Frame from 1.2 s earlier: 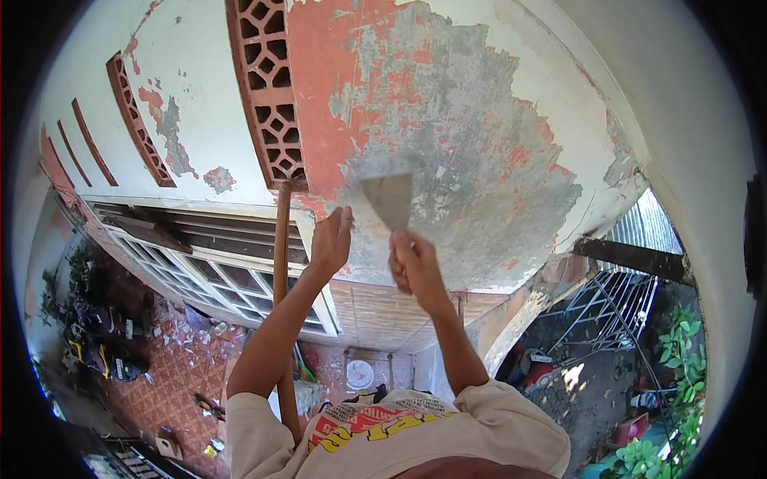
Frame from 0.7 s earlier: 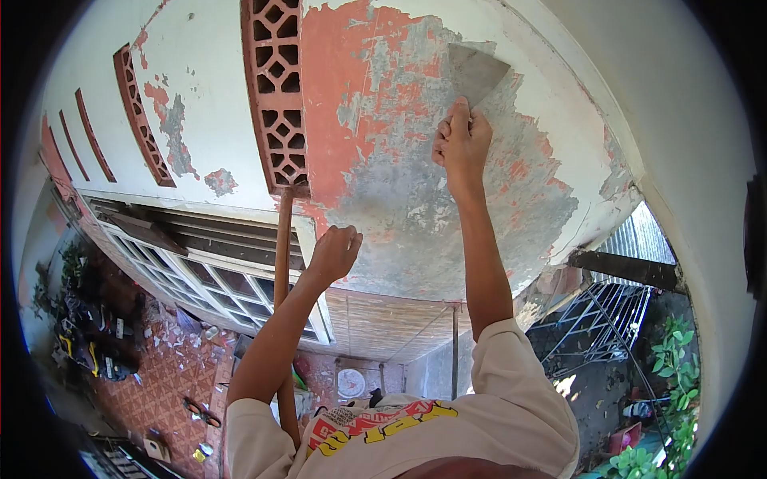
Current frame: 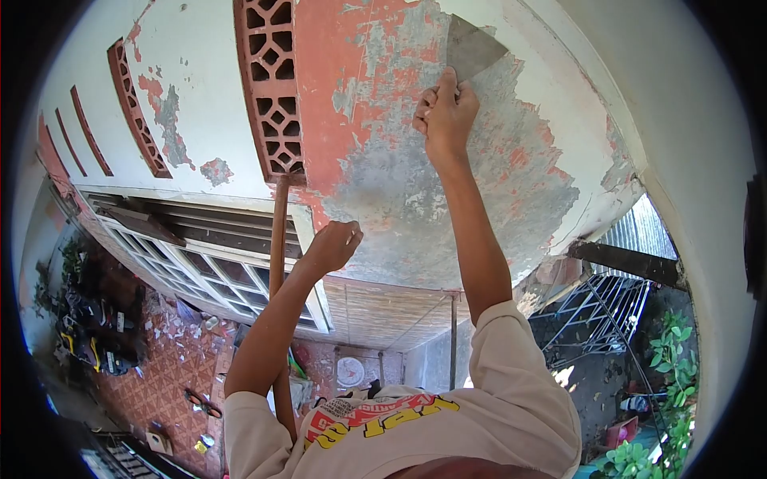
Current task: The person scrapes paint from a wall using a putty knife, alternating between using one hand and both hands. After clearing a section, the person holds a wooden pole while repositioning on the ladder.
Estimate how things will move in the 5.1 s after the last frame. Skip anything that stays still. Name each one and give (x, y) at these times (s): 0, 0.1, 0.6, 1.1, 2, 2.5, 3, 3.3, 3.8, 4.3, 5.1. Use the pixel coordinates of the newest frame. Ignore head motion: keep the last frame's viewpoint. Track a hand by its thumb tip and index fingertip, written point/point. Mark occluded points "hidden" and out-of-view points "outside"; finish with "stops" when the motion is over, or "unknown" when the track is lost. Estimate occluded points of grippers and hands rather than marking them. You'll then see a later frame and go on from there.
metal putty knife: (467, 60) (467, 69) (464, 58) (463, 57) (456, 52) (451, 53) (448, 63) (452, 59) (449, 67) (392, 230) (450, 363)
left hand: (360, 234)/(354, 237) (361, 235)/(355, 239) (363, 240)/(357, 241) (363, 243)/(357, 243) (361, 244)/(357, 243) (359, 243)/(355, 243) (357, 244)/(355, 244) (358, 245)/(356, 243) (363, 247)/(359, 247) (358, 248)/(354, 246) (355, 267)/(350, 259)
right hand: (448, 74)/(444, 97) (448, 77)/(444, 102) (446, 70)/(440, 96) (442, 69)/(437, 96) (431, 63)/(425, 90) (424, 62)/(414, 87) (421, 63)/(409, 87) (425, 60)/(413, 84) (432, 59)/(417, 81) (384, 239)/(384, 259) (439, 370)/(439, 375)

